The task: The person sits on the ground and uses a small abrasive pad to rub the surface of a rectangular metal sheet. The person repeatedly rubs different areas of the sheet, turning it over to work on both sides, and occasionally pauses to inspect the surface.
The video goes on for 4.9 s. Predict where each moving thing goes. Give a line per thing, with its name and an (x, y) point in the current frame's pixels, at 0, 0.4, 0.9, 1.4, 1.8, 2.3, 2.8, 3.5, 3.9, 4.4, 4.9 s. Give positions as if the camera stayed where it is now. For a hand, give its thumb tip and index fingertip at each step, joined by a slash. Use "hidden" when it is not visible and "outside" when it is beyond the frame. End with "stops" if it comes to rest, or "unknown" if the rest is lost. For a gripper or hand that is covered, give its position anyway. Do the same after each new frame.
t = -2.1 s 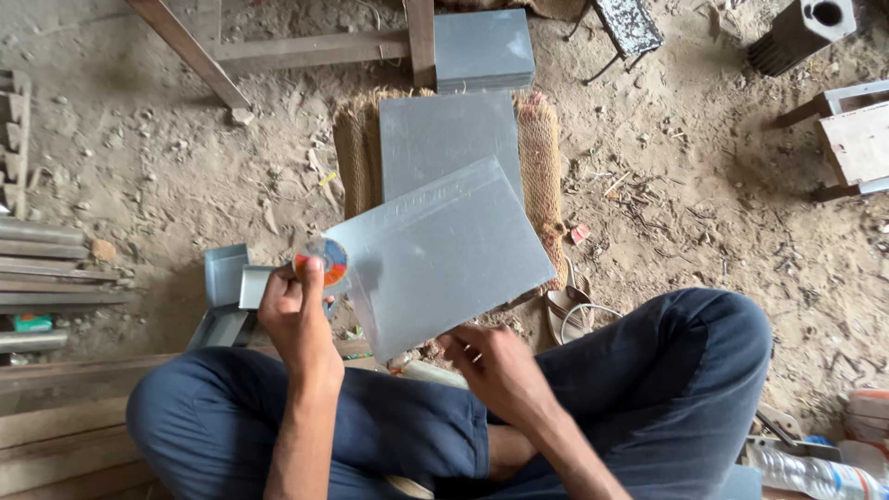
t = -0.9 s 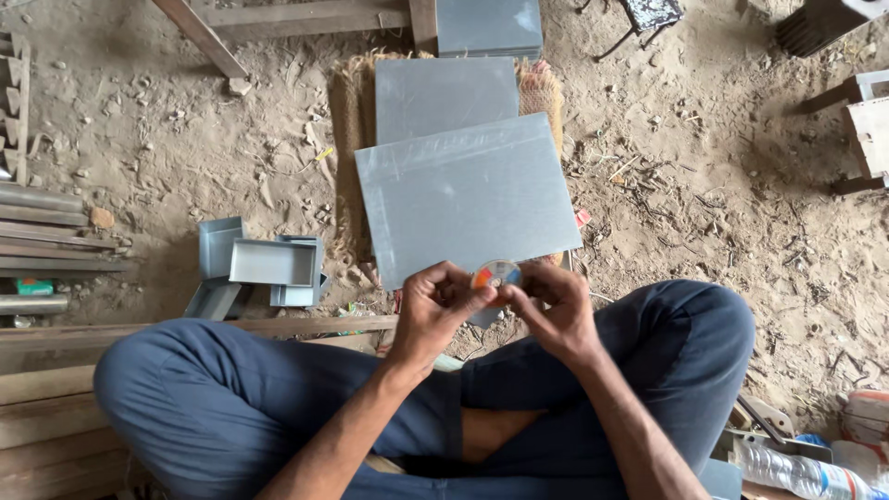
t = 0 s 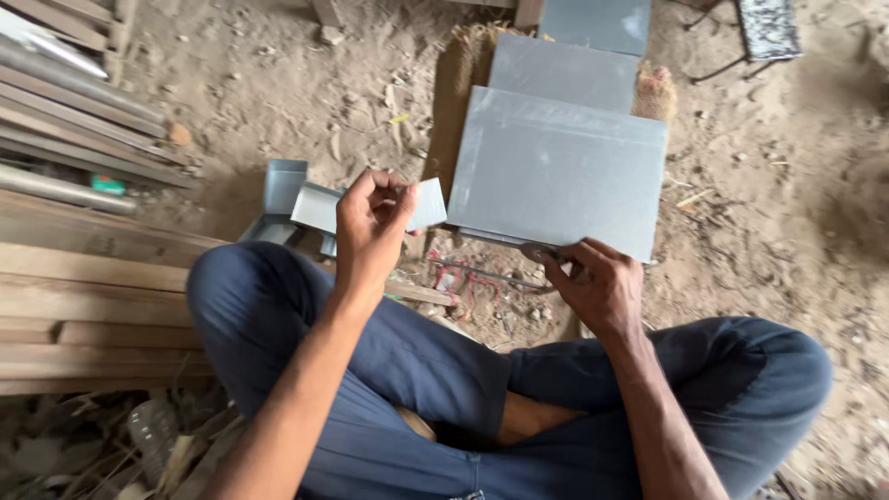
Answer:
orange and blue abrasive disc: (546, 254) (588, 249) (584, 258) (591, 250) stops
small square metal piece: (425, 204) (423, 154) (456, 121) (435, 120) (435, 124) (436, 126) (436, 123) (442, 130) (442, 132) stops
left hand: (417, 187)/(409, 191) (436, 159)/(415, 125) (458, 121)/(449, 119) (442, 116)/(430, 96) (437, 122)/(428, 106) (440, 123)/(427, 108) (444, 119)/(429, 112) (447, 125)/(434, 122) (461, 139)/(433, 112) (453, 146)/(446, 140) (455, 143)/(454, 157)
right hand: (548, 261)/(558, 257) (593, 254)/(605, 255) (592, 254)/(588, 246) (599, 246)/(602, 249) stops

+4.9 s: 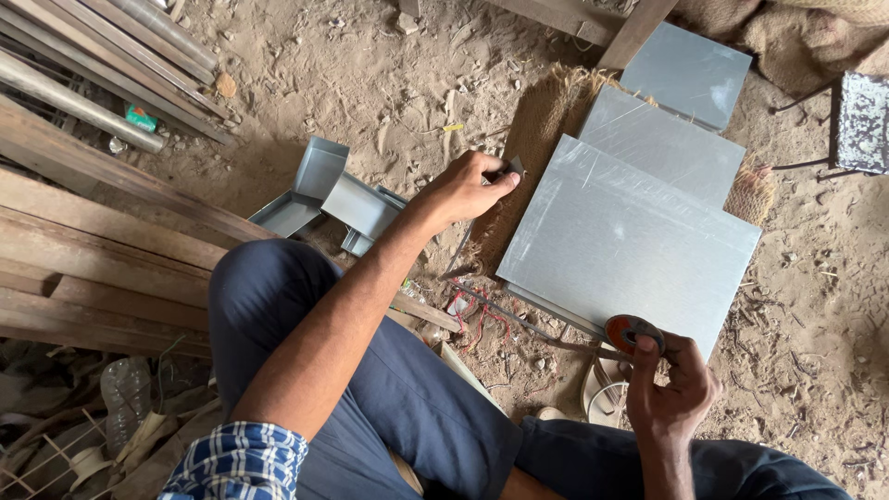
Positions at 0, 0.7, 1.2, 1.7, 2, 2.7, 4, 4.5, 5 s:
orange and blue abrasive disc: (635, 336) (636, 336) (637, 338) (636, 338) (636, 337) (636, 331) (626, 318) stops
small square metal piece: (507, 169) (504, 166) (502, 164) (501, 178) (502, 180) hidden (563, 332) (569, 344) (567, 339)
short thin wire: hidden hidden hidden hidden hidden hidden (574, 324) (590, 335) (590, 332)
left hand: (512, 181)/(504, 193) (520, 164)/(501, 192) (514, 153)/(506, 169) (501, 161)/(492, 165) (496, 171)/(505, 186) (438, 172)/(446, 173) (564, 308)/(562, 332) (565, 327)/(574, 325) (561, 323)/(570, 321)
right hand: (645, 335)/(647, 340) (646, 336)/(649, 340) (649, 337)/(652, 342) (650, 337)/(650, 339) (649, 336)/(650, 341) (651, 333)/(649, 339) (575, 370)/(564, 366) (607, 354)/(604, 354) (609, 353)/(609, 347)

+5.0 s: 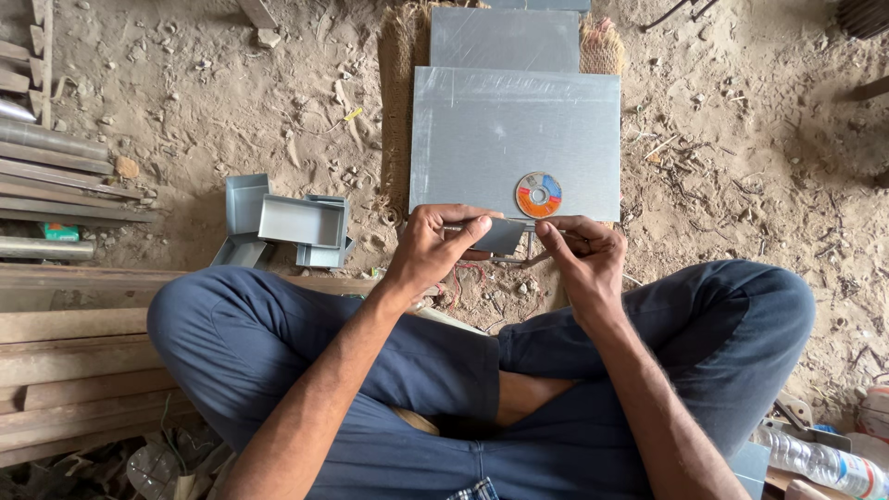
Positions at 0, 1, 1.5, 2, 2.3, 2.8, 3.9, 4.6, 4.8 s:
small square metal piece: (500, 236) (496, 234) (495, 232) (489, 226) (495, 222) (491, 213) (490, 210) (505, 213) (512, 211)
short thin wire: (517, 221) (514, 219) (512, 218) (508, 211) (512, 205) (507, 193) (506, 188) (522, 192) (530, 189)
left hand: (487, 225)/(496, 220) (483, 216)/(494, 215) (484, 217)/(495, 215) (476, 212)/(486, 210) (477, 208)/(489, 209) (468, 201)/(480, 201) (466, 200)/(478, 197) (482, 208)/(492, 196) (497, 217)/(501, 191)
right hand: (541, 231)/(542, 227) (537, 230)/(536, 228) (536, 227)/(537, 224) (533, 233)/(531, 228) (523, 236)/(521, 228) (539, 226)/(532, 219) (515, 236)/(510, 234) (527, 234)/(533, 245) (536, 230)/(543, 242)

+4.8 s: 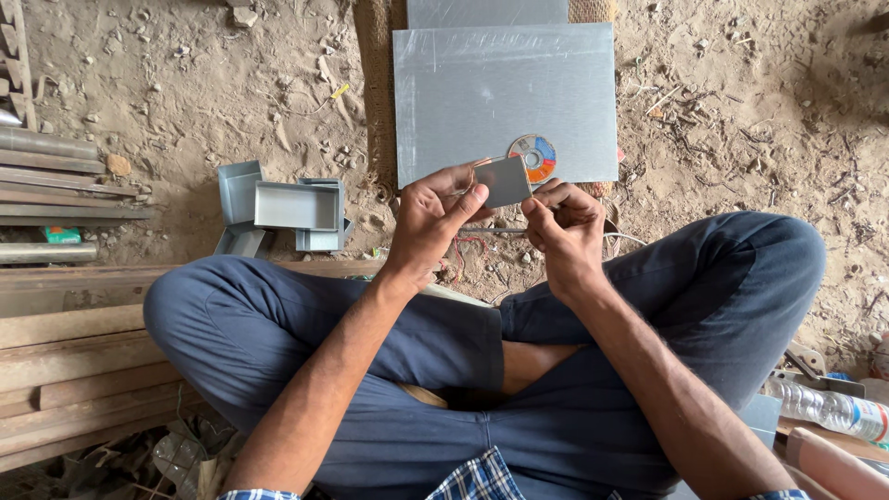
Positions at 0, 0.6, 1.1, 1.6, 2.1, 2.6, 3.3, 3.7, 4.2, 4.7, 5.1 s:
small square metal piece: (501, 182) (484, 201) (477, 217) (477, 209) (479, 207) (478, 206) (478, 204) (483, 204) stops
short thin wire: (520, 157) (478, 169) (487, 207) (483, 198) (483, 195) (482, 193) (482, 192) (485, 192) stops
left hand: (485, 189)/(489, 161) (469, 183)/(459, 126) (463, 193)/(486, 167) (470, 187)/(472, 174) (470, 184)/(470, 173) (470, 186)/(470, 175) (469, 185)/(469, 174) (466, 192)/(482, 172) stops
right hand: (529, 200)/(536, 213) (504, 220)/(515, 225) (502, 233)/(511, 234) (503, 224)/(514, 228) (502, 223)/(516, 227) (503, 222)/(515, 225) (504, 220)/(517, 224) (509, 219)/(522, 224) (508, 220)/(518, 221) (506, 220)/(517, 220) (515, 216)/(526, 221)

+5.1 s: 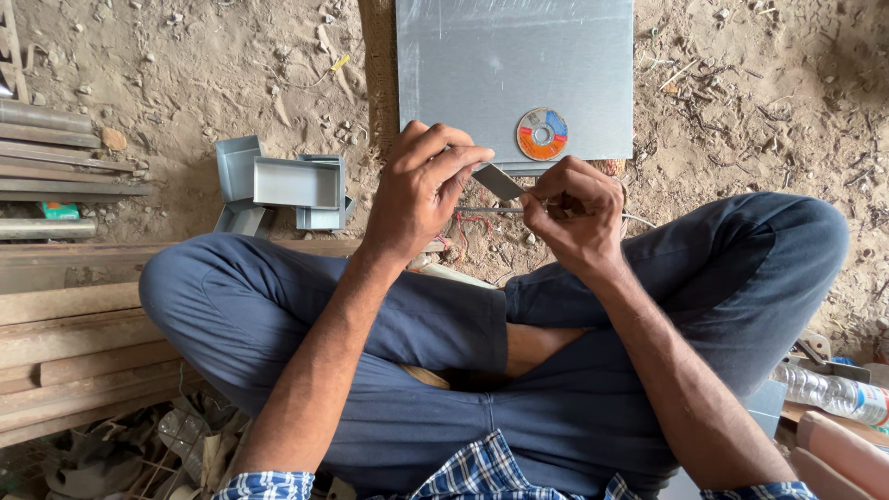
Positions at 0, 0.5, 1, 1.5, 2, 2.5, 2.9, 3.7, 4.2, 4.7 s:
small square metal piece: (497, 181) (523, 169) (529, 166) (531, 165) (530, 167) (527, 164) (511, 157) (492, 138) (488, 135) (499, 144)
short thin wire: (500, 169) (523, 144) (533, 136) (533, 136) (533, 138) (531, 135) (512, 130) (507, 121) (514, 130) (530, 143)
left hand: (476, 169)/(487, 153) (489, 164)/(491, 157) (488, 165)/(495, 160) (493, 172)/(495, 171) (504, 188)/(509, 180) (512, 197)/(517, 190) (505, 188)/(506, 187) (491, 171)/(497, 172) (498, 173)/(504, 171) (504, 179)/(505, 178)
right hand: (526, 197)/(538, 203) (556, 179)/(564, 191) (562, 174)/(574, 187) (563, 173)/(574, 185) (562, 172)/(574, 185) (560, 173)/(569, 187) (548, 178)/(544, 165) (514, 184)/(523, 169) (490, 204)/(496, 196) (523, 171)/(527, 164)

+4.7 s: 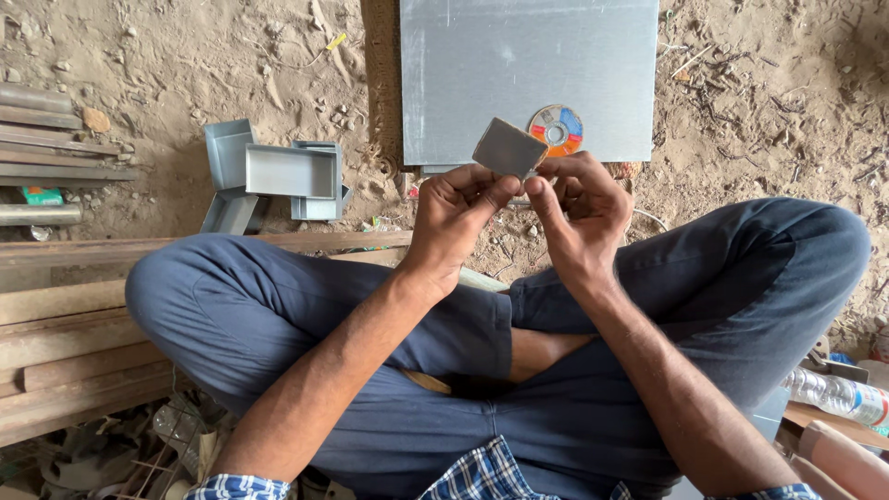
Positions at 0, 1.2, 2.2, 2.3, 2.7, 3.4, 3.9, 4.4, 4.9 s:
small square metal piece: (508, 150) (512, 155) (499, 160) (504, 159) (497, 164) (496, 160) (525, 175) (530, 184) (533, 182)
short thin wire: (542, 150) (544, 152) (533, 159) (532, 160) (528, 162) (505, 139) (549, 160) (555, 167) (558, 166)
left hand: (513, 187)/(515, 185) (509, 190)/(511, 188) (493, 195)/(497, 186) (495, 194)/(498, 186) (497, 194)/(497, 185) (489, 190)/(481, 194) (496, 190)/(491, 180) (503, 197)/(498, 180) (504, 196)/(501, 179)
right hand: (534, 179)/(537, 171) (528, 188)/(528, 189) (523, 184)/(527, 184) (525, 184)/(524, 182) (523, 185)/(522, 183) (557, 172)/(577, 127) (557, 192)/(541, 141) (547, 208)/(528, 154) (551, 209)/(531, 145)

